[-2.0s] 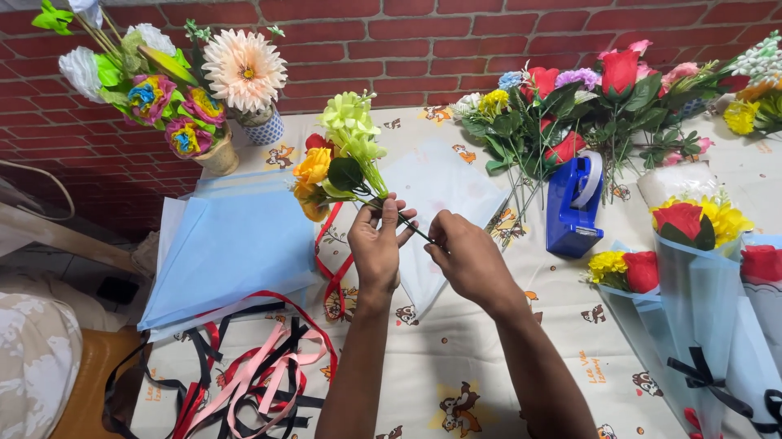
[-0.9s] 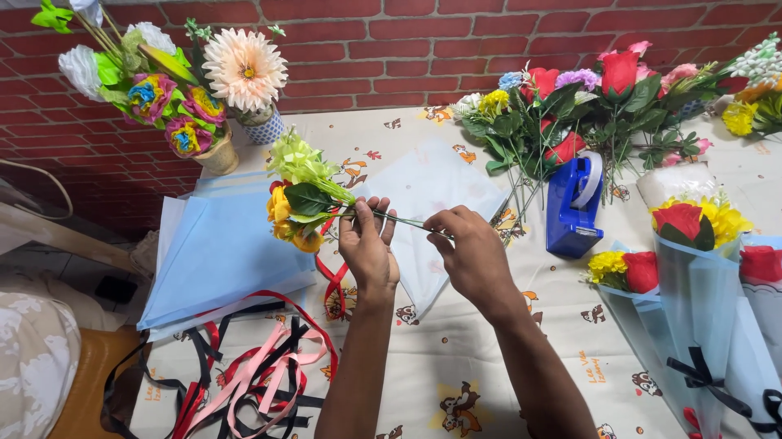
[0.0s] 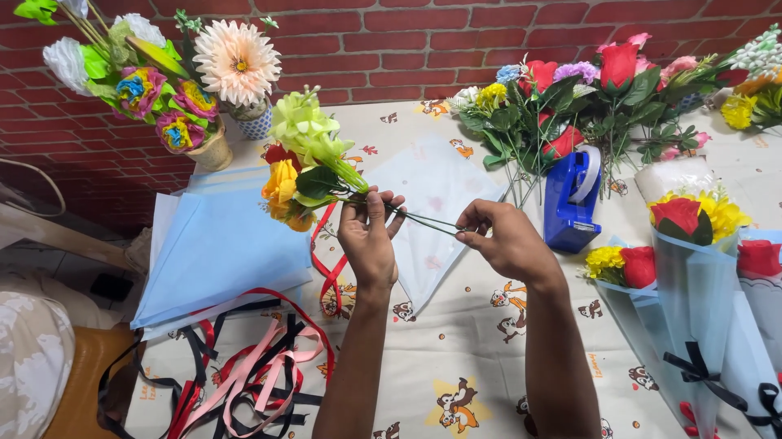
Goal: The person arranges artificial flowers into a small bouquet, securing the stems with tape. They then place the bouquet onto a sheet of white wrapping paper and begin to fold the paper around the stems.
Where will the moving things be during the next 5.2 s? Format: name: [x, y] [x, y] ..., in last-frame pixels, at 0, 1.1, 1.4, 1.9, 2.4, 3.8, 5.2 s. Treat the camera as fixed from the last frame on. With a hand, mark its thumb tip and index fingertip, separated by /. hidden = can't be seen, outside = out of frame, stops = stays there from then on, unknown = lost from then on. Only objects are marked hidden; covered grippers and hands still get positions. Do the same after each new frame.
small bouquet of yellow, red and green artificial flowers: [320, 174] [360, 162] [358, 161] [364, 148] [371, 144] [434, 157] [440, 136]
left hand: [371, 193]/[374, 189] [400, 198]/[405, 198] [393, 200]/[403, 201] [375, 200]/[399, 182] [388, 201]/[408, 209] [421, 213]/[434, 236] [423, 211]/[443, 226]
right hand: [460, 238]/[458, 228] [419, 244]/[422, 249] [424, 248]/[419, 254] [406, 234]/[405, 254] [402, 236]/[406, 260] [417, 200]/[422, 229] [574, 195]/[625, 152]

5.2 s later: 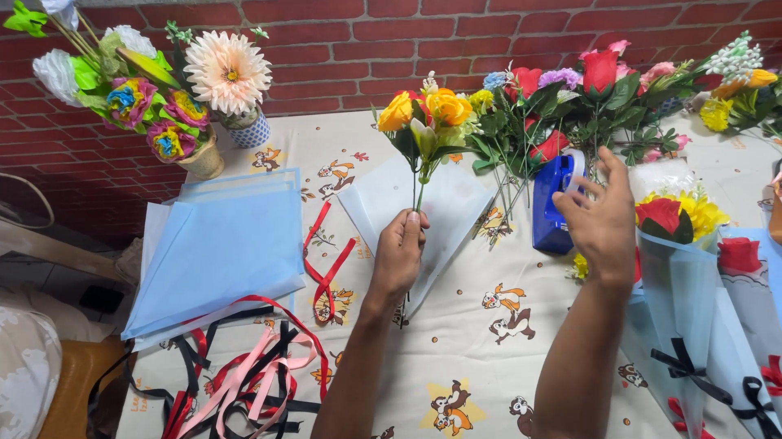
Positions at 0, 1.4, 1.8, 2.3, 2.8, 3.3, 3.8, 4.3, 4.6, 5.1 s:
small bouquet of yellow, red and green artificial flowers: [426, 140] [436, 142] [445, 145] [483, 158] [497, 168] [490, 164] [476, 158] [467, 159] stops
left hand: [412, 213]/[432, 228] [417, 217]/[434, 232] [419, 217]/[436, 233] [433, 225]/[442, 241] [440, 231]/[440, 248] [433, 229]/[440, 246] stops
right hand: [557, 195]/[605, 153] [567, 239]/[570, 244] [543, 232]/[541, 236] [448, 224]/[459, 211] [450, 225]/[464, 216] [448, 222]/[468, 221] [440, 220]/[437, 217] [438, 218]/[428, 217] stops

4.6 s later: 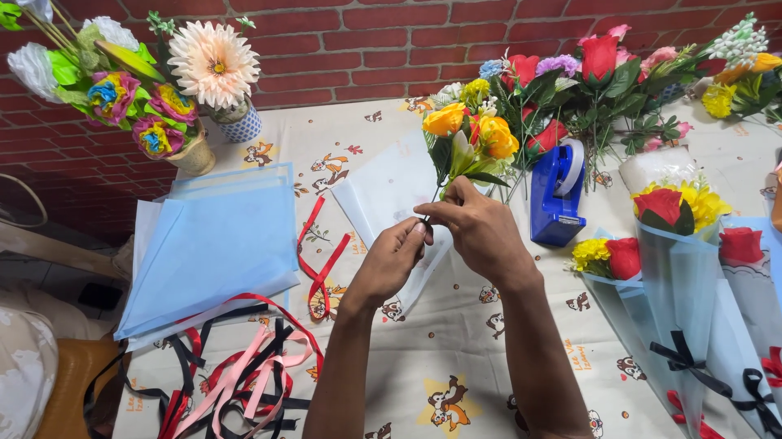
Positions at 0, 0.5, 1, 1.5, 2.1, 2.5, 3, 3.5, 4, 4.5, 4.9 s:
small bouquet of yellow, red and green artificial flowers: [462, 154] [462, 153] [448, 147] [419, 141] [437, 148] [444, 142] [445, 138] [451, 137] [441, 138] [453, 140] [451, 140]
left hand: [420, 225]/[432, 246] [421, 224]/[432, 246] [413, 219]/[429, 237] [408, 214]/[418, 226] [420, 217]/[418, 224] [415, 221]/[408, 223] [416, 222]/[410, 223] [424, 221]/[436, 231] [425, 218]/[423, 227] [426, 221]/[434, 232] [427, 217]/[427, 232]
right hand: [435, 214]/[420, 213] [434, 216]/[421, 218] [431, 216]/[426, 202] [419, 191]/[418, 191] [420, 197]/[417, 210] [422, 199]/[419, 206] [422, 199]/[423, 208] [432, 200]/[432, 204] [424, 198]/[423, 211] [429, 200]/[435, 207] [425, 198]/[430, 210]

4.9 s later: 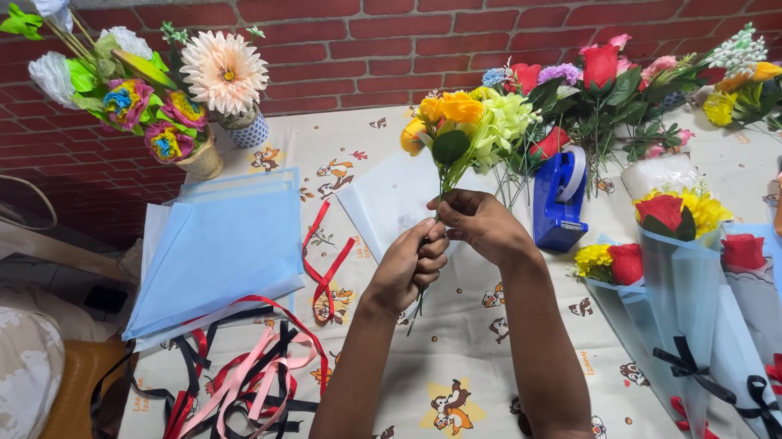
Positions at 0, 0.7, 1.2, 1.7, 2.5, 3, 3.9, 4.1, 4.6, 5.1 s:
small bouquet of yellow, red and green artificial flowers: [456, 145] [447, 140] [434, 139] [446, 139] [446, 143] [447, 144] [448, 142] [447, 142] [419, 136] [448, 130]
left hand: [432, 221]/[432, 235] [433, 216]/[437, 230] [429, 217]/[435, 228] [424, 220]/[422, 231] [392, 201]/[471, 217] [386, 206]/[476, 219] [408, 207]/[472, 224] [437, 221]/[457, 227] [419, 216]/[439, 228] [437, 227]/[455, 234]

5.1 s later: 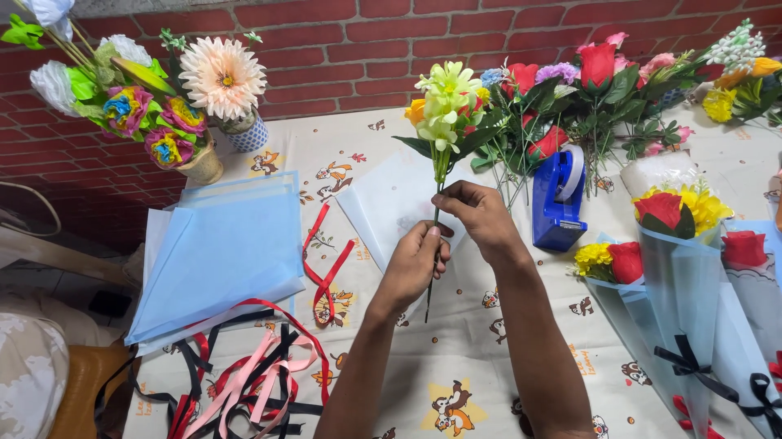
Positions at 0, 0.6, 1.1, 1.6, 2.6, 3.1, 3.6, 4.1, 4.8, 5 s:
small bouquet of yellow, red and green artificial flowers: [445, 132] [439, 121] [434, 111] [448, 95] [447, 103] [443, 102] [435, 106] [405, 106] [410, 109] [413, 110]
left hand: [435, 228]/[453, 235] [440, 237]/[452, 238] [441, 233]/[450, 235] [438, 236]/[446, 233] [440, 235]/[450, 240] [448, 232]/[451, 234] [445, 231]/[449, 233] [433, 225]/[437, 230] [438, 229]/[441, 234] [439, 230]/[442, 235]
right hand: [432, 200]/[435, 203] [436, 196]/[437, 197] [426, 210]/[426, 207] [428, 217]/[427, 206] [436, 209]/[435, 203] [440, 211]/[432, 199] [438, 208]/[433, 199] [580, 207]/[588, 210] [575, 221]/[575, 225] [571, 225]/[572, 231]

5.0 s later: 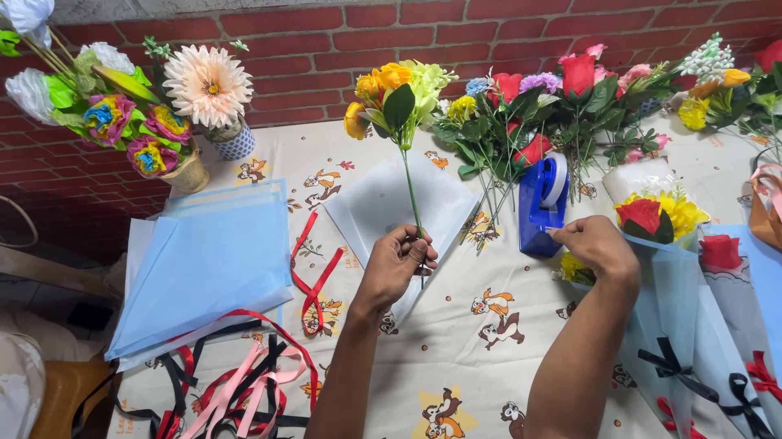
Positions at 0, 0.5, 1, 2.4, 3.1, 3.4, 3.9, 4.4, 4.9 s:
small bouquet of yellow, red and green artificial flowers: [400, 119] [402, 121] [443, 118] [497, 160] [479, 154] [492, 153] [488, 142] [485, 130] [475, 96]
left hand: [426, 237]/[430, 242] [428, 240]/[432, 243] [416, 235]/[419, 237] [393, 236]/[401, 238] [385, 238]/[400, 247] [396, 242]/[409, 257] [404, 247]/[417, 258] [401, 228]/[417, 246] [412, 225]/[428, 242]
right hand: [556, 231]/[557, 237] [555, 239]/[557, 245] [509, 231]/[504, 229] [412, 230]/[412, 224] [407, 235]/[393, 225] [417, 234]/[404, 234] [426, 234]/[417, 241] [426, 222]/[413, 200] [414, 218]/[419, 222]

